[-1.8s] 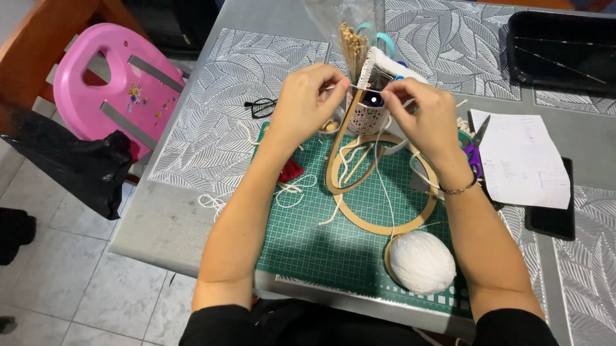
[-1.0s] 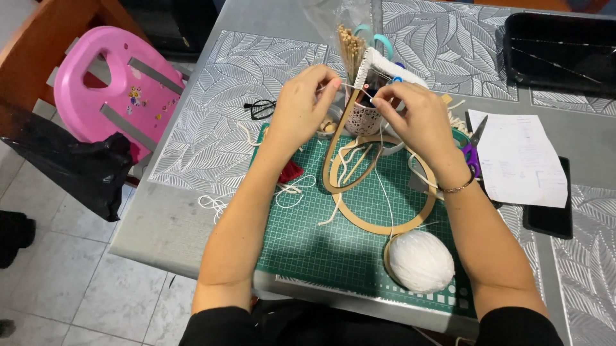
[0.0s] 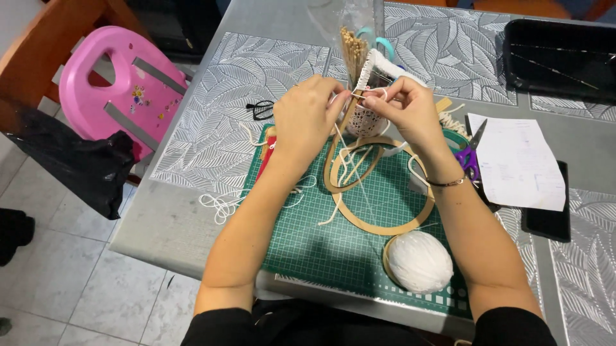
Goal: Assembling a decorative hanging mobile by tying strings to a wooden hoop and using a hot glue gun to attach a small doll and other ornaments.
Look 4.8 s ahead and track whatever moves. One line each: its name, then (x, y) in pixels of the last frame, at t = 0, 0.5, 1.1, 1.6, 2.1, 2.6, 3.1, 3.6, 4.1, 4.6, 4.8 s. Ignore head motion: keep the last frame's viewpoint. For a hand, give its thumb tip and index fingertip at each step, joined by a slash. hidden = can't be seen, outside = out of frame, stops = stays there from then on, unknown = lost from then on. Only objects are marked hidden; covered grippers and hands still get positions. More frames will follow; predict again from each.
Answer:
left hand: (349, 94)/(340, 98) (357, 96)/(353, 81) (360, 125)/(343, 124) (370, 204)/(391, 198) (342, 226)/(334, 219) (252, 148)/(244, 141) (354, 97)/(350, 93) (356, 114)/(342, 109) (338, 102)/(338, 96) (338, 102)/(343, 98) (345, 95)/(342, 100)
right hand: (366, 99)/(381, 99) (356, 96)/(373, 98) (357, 96)/(376, 95) (360, 96)/(373, 93) (359, 93)/(375, 90) (357, 94)/(372, 91) (357, 93)/(375, 89) (357, 95)/(374, 91) (358, 99)/(372, 94) stops

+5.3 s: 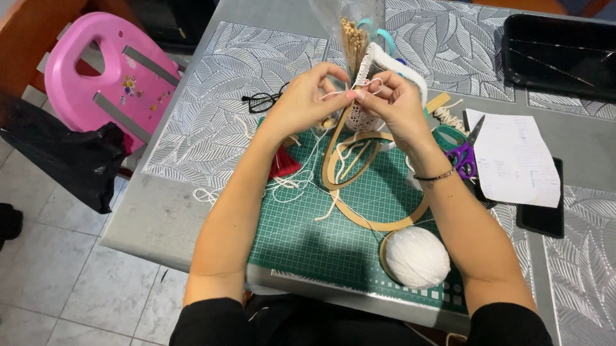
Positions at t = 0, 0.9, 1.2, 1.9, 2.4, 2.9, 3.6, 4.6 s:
length of white cord: (354, 87) (361, 85) (360, 85) (358, 87) (355, 85) (356, 86) (372, 92) (364, 94)
left hand: (350, 96)/(348, 84) (355, 85)/(358, 77) (354, 86)/(358, 79) (360, 87)/(357, 78) (360, 89)/(357, 77) (359, 88)/(358, 88) (356, 87)/(355, 86) (342, 85)/(346, 87)
right hand: (357, 93)/(371, 88) (368, 87)/(372, 87) (360, 94)/(373, 87) (372, 92)/(376, 86) (358, 93)/(361, 86) (369, 94)/(364, 102) outside (383, 111)/(386, 114)

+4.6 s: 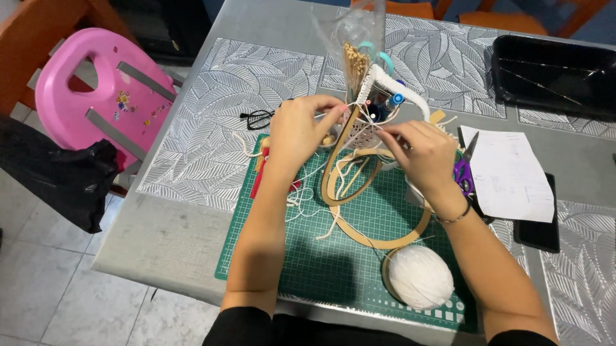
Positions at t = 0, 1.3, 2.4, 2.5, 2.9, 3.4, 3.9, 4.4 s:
length of white cord: (364, 115) (366, 113) (363, 113) (365, 115) (365, 113) (357, 106) stops
left hand: (344, 108)/(346, 109) (339, 107)/(340, 111) (334, 111)/(333, 115) (335, 112)/(334, 116) (343, 109)/(336, 101) (343, 102)/(342, 102) (356, 108)/(356, 93) (352, 101)/(351, 103)
right hand: (382, 131)/(384, 134) (386, 136)/(392, 137) (383, 137)/(389, 136) (405, 152)/(411, 154) (440, 189)/(441, 173) (370, 122)/(370, 112) (364, 121)/(367, 100) (367, 103)/(368, 103)

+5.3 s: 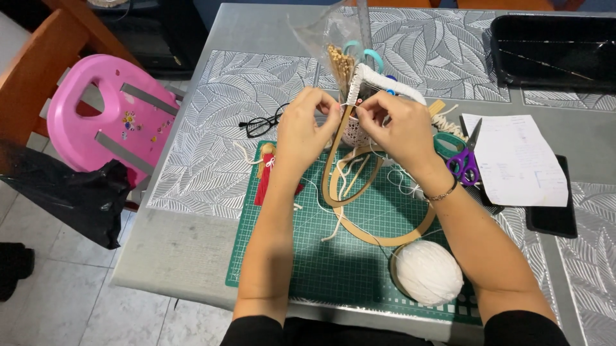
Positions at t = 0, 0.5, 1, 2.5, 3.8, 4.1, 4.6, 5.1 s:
left hand: (338, 107)/(335, 114) (332, 110)/(333, 88) (348, 119)/(337, 95) (351, 113)/(344, 117) (346, 119)/(347, 111) (347, 120)/(348, 117) (340, 112)/(340, 110) (339, 110)/(340, 107)
right hand: (360, 108)/(365, 114) (349, 134)/(353, 115) (366, 122)/(367, 124) (358, 126)/(353, 129) (354, 120)/(362, 112) (355, 127)/(358, 113) (347, 114)/(346, 113) (345, 112)/(346, 116)

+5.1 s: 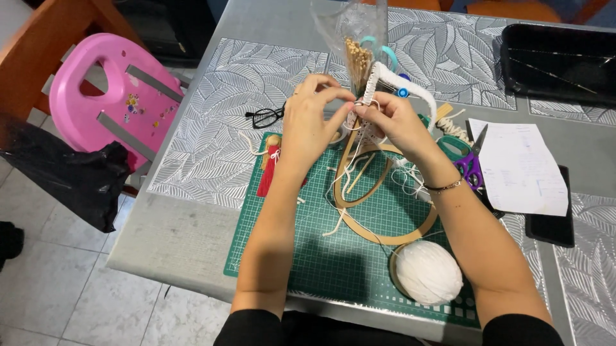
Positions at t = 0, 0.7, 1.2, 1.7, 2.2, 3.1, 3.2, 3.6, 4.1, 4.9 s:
length of white cord: (363, 104) (363, 103) (361, 103) (340, 107) (297, 136) (316, 144) (301, 152) (309, 163) (323, 141) (347, 115)
left hand: (350, 105)/(352, 103) (351, 111)/(352, 108) (352, 109)/(350, 110) (324, 117)/(327, 137) (129, 190)/(134, 219) (279, 185)/(275, 181) (230, 215)/(223, 217) (254, 178)/(240, 152) (315, 163)/(310, 131) (332, 114)/(342, 115)

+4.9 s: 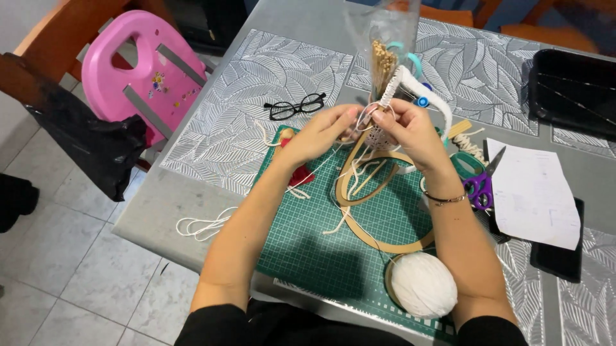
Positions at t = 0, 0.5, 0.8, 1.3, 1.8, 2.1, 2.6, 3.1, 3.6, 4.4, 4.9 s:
wooden heart-shaped hoop partly wrapped in white cord: (366, 132) (368, 127) (370, 127) (368, 127) (368, 127) (368, 126) (376, 114) (376, 114) (369, 128) stops
length of white cord: (367, 113) (388, 109) (379, 106) (381, 107) (381, 105) (381, 105) (387, 108) (389, 109) (384, 107) (382, 105) (378, 107)
left hand: (352, 110)/(362, 113) (361, 103)/(362, 111) (368, 105)/(368, 98) (372, 106)/(376, 105) (370, 100)/(368, 105) (369, 101)/(362, 107) (386, 141)/(381, 119) (378, 132)/(382, 126) (363, 103)/(355, 107) (375, 113)/(373, 109) (361, 116)/(362, 127)
right hand: (374, 112)/(370, 110) (442, 127)/(439, 133) (411, 128)/(411, 105) (385, 112)/(388, 107) (391, 112)/(393, 113) (392, 111)/(396, 112) (391, 122)/(399, 102) (397, 119)/(408, 98) (382, 126)/(401, 88) (373, 118)/(403, 93) (372, 118)/(401, 96)

